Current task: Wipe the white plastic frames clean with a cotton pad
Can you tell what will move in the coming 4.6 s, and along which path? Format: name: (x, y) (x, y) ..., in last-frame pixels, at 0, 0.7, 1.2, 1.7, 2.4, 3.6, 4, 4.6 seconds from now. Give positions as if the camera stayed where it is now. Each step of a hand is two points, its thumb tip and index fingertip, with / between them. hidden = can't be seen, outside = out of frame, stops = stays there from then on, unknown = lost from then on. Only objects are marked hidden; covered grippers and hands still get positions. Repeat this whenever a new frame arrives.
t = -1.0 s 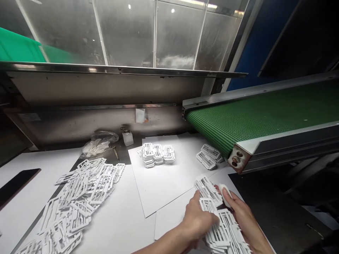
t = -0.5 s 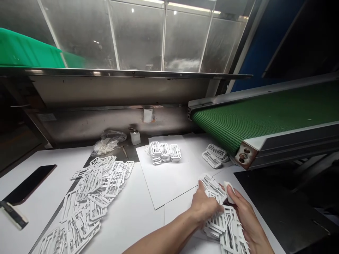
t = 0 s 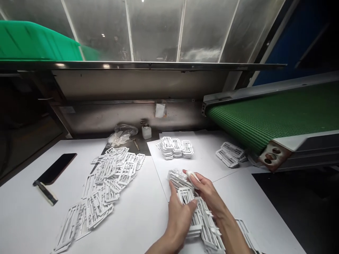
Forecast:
white cotton pad: (192, 176) (236, 210) (201, 202) (153, 191) (149, 164) hidden hidden hidden
bunch of white plastic frames: (195, 210) (162, 199) stops
white plastic frame: hidden hidden hidden (135, 201) (123, 210) (110, 230) (113, 215) (120, 213)
left hand: (192, 200)/(172, 176) (152, 220)/(142, 194) (161, 217)/(145, 188) (137, 217)/(133, 190) (122, 229)/(120, 196) (106, 204)/(123, 210) (123, 215)/(123, 207) (128, 219)/(131, 209)
right hand: (190, 174)/(185, 173) (227, 207)/(239, 207) unknown

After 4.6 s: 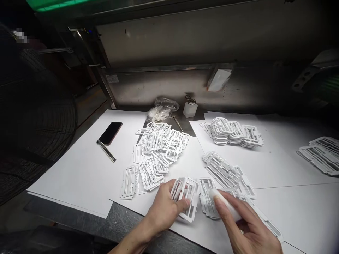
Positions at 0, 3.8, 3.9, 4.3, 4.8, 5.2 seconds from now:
white cotton pad: hidden hidden hidden hidden (191, 204) (205, 191)
white plastic frame: (178, 190) (159, 199) (156, 202) (156, 205) (165, 210) (164, 222)
white plastic frame: (189, 199) (171, 202) (170, 202) (171, 211) (178, 215) (186, 219)
left hand: (190, 200)/(190, 190) (174, 197)/(173, 190) (177, 211)/(173, 196) (173, 213)/(169, 209) (179, 213)/(183, 217) (178, 222)/(186, 209)

